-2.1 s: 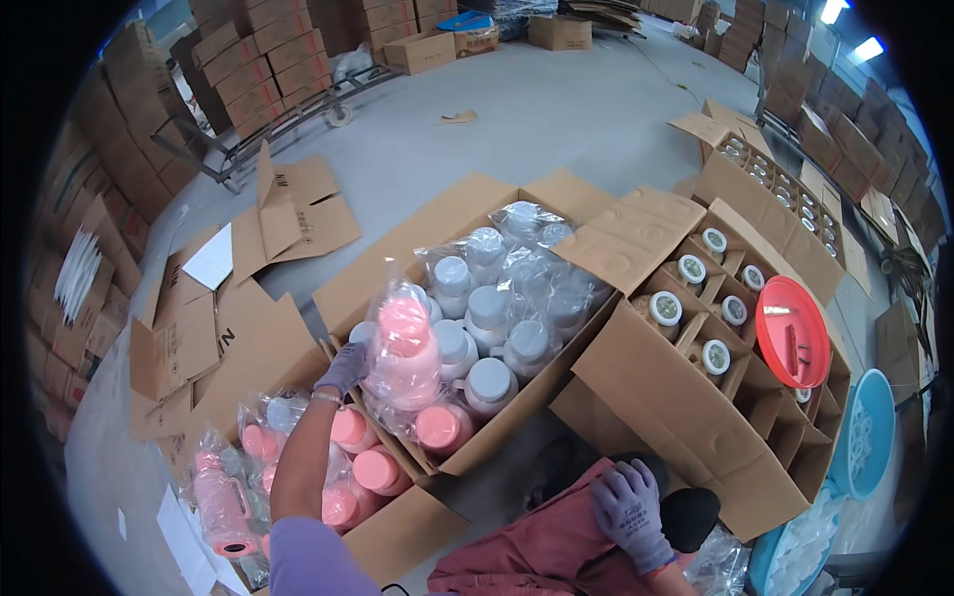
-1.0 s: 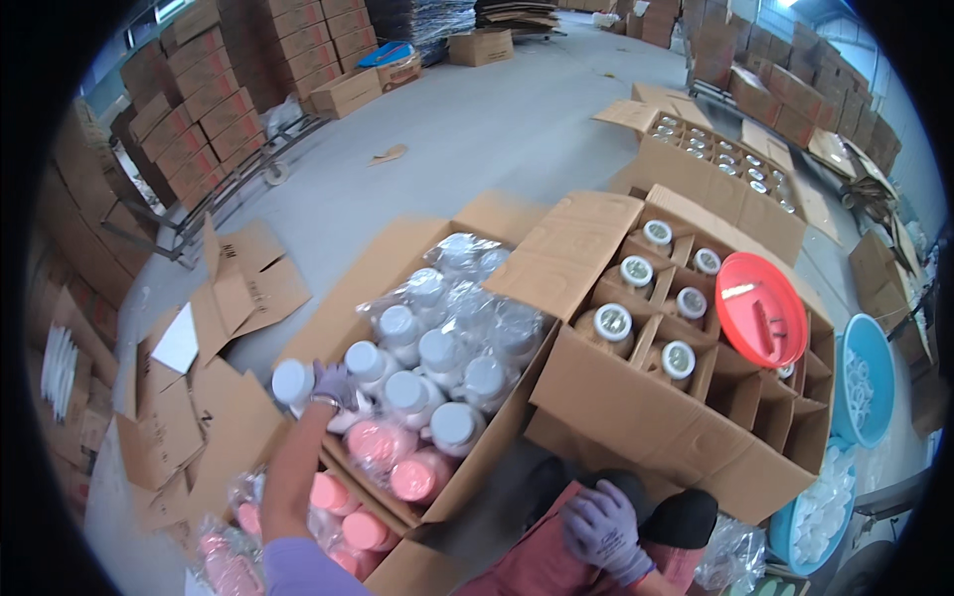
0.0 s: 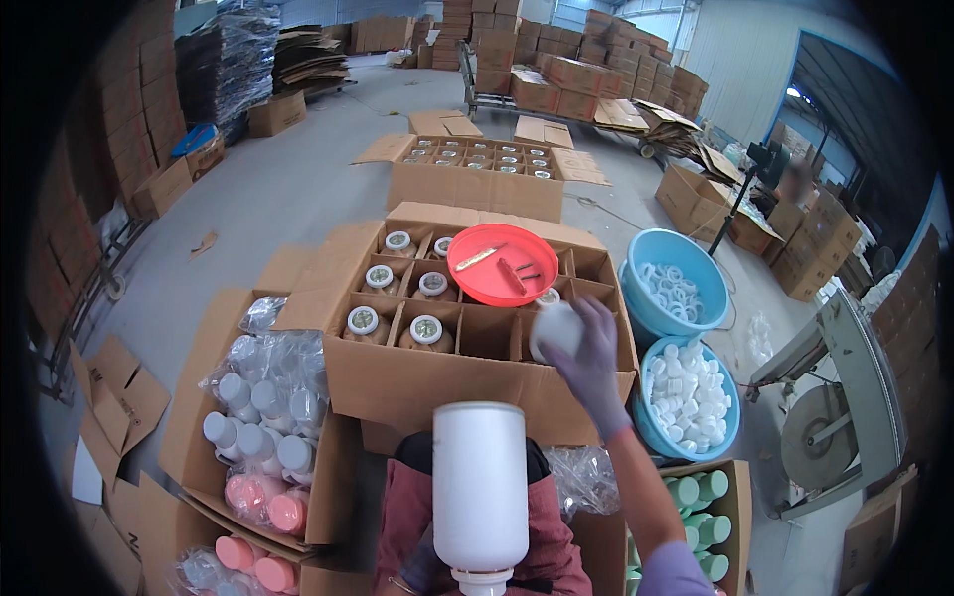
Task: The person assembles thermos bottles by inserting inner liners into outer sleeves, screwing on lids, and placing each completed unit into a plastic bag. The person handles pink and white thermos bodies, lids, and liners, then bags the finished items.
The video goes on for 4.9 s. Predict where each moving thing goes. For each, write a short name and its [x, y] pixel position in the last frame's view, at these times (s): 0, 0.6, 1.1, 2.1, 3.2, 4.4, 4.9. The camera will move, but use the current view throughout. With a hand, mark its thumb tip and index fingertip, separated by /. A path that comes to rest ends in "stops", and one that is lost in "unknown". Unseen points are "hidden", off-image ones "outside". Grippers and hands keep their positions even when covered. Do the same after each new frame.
white thermos body: [480, 489] [482, 518] [493, 518] [493, 518] [490, 517] [482, 527] [480, 535]
white cup lid: [558, 331] [488, 259] stops
white thermos base cap: [479, 408] [492, 442] [501, 464] [448, 393] [387, 379] [487, 462] [483, 482]
silver glass liner: [426, 334] [426, 334] [426, 334] [426, 334] [465, 372] hidden hidden
left hand: [456, 514]/[476, 507] [453, 411]/[491, 417] [396, 465]/[435, 453] [438, 388]/[444, 390] [445, 400]/[432, 365] [456, 480]/[482, 458] [458, 493]/[472, 471]
right hand: [544, 344]/[575, 300] [461, 477]/[464, 456] [540, 473]/[535, 439] [473, 394]/[475, 349] [487, 470]/[476, 423] [528, 439]/[499, 441] [507, 463]/[480, 455]

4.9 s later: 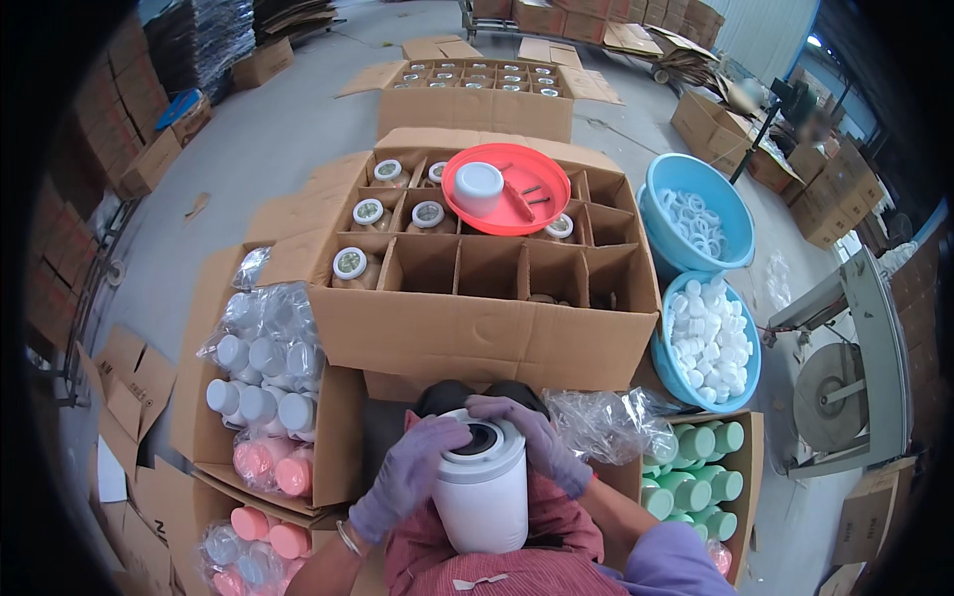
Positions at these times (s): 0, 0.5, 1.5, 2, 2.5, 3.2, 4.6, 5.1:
white thermos body: [481, 495] [544, 508] [531, 477] [507, 482] [511, 526] [506, 487] [394, 391] [362, 357]
white cup lid: [479, 188] [479, 188] [479, 188] [479, 188] [479, 188] [479, 188] [479, 188] [459, 191]
white thermos base cap: [479, 443] [599, 473] [607, 446] [567, 433] [563, 500] [563, 448] [319, 397] [293, 381]
white stopper: hidden hidden hidden hidden hidden hidden [496, 369] [442, 312]
left hand: [449, 461]/[465, 433] [507, 533]/[517, 497] [488, 459]/[495, 445] [463, 449]/[485, 450] [498, 476]/[514, 473] [460, 458]/[460, 429] [395, 440]/[405, 441] [353, 408]/[360, 397]
right hand: [504, 420]/[474, 412] [589, 482]/[606, 447] [599, 405]/[576, 386] [596, 448]/[576, 417] [579, 507]/[553, 490] [566, 453]/[579, 447] [488, 369]/[491, 340] [454, 203]/[467, 150]

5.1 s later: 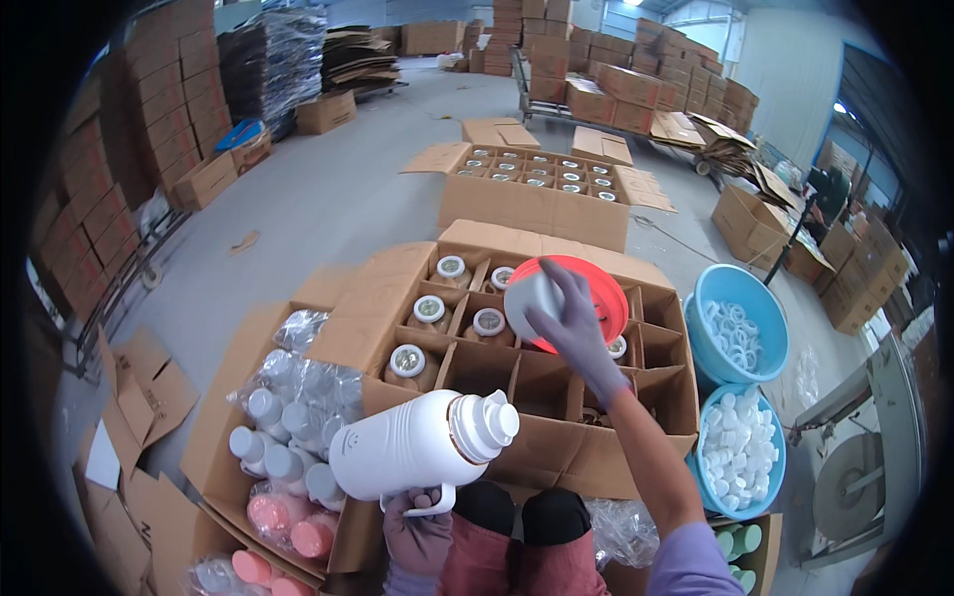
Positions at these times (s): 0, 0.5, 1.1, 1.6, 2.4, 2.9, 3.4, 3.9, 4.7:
white thermos body: [410, 446] [461, 515] [529, 584] [523, 586] [523, 586] [520, 580] [296, 581] [228, 546] [217, 543]
white cup lid: [532, 305] [540, 436] [542, 526] [532, 525] [532, 525] [524, 506] outside [207, 532] hidden
white thermos base cap: [340, 460] [399, 570] hidden hidden hidden hidden hidden hidden hidden
clear plastic bag: hidden hidden [351, 394] [292, 378] [512, 431] [550, 526] [299, 586] [212, 555] [211, 539]
pink thermos body: hidden hidden [268, 578] [268, 578] [268, 578] [268, 578] [268, 578] [268, 578] [216, 575]
pink cup lid: [252, 568] [252, 568] [252, 568] [252, 568] [252, 568] [252, 568] [252, 568] [252, 568] [178, 578]
left hand: [399, 497]/[409, 489] [449, 532]/[456, 507] [359, 457]/[344, 437] [239, 377]/[259, 367] [470, 519]/[473, 487] outside/[452, 569] outside [248, 572]/[245, 571] [209, 593]/[148, 550]
right hand: [527, 318]/[544, 265] [549, 423]/[510, 420] [548, 532]/[549, 493] [536, 477]/[533, 443] [591, 501]/[598, 483] outside outside/[379, 591] [455, 595]/[436, 587] [402, 584]/[387, 559]

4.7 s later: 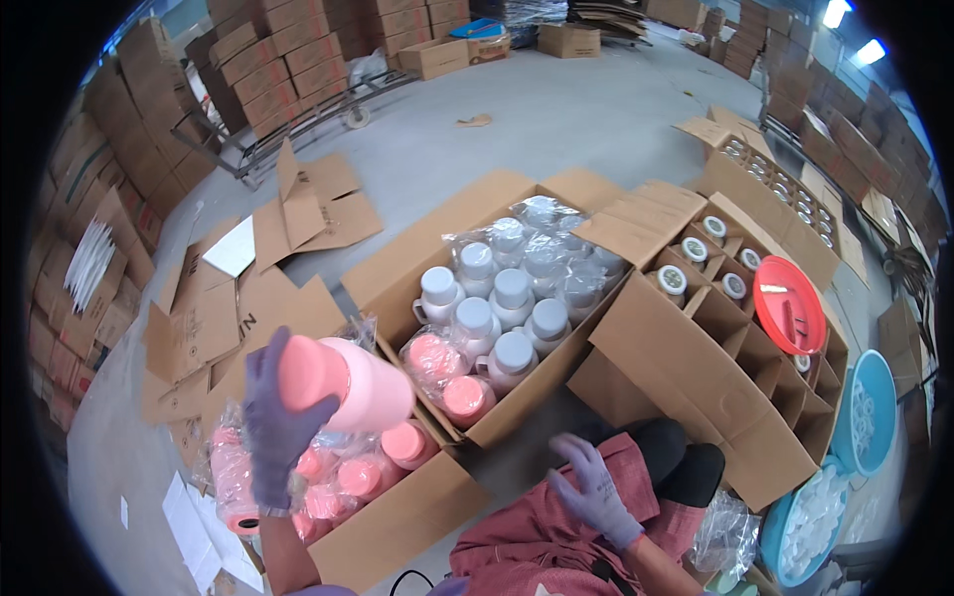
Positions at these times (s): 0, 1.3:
pink thermos body: [367, 387] [656, 507]
pink cup lid: [309, 374] [796, 282]
left hand: [332, 404]/[280, 333] [642, 400]/[663, 402]
right hand: [554, 474]/[555, 443] [717, 477]/[725, 462]

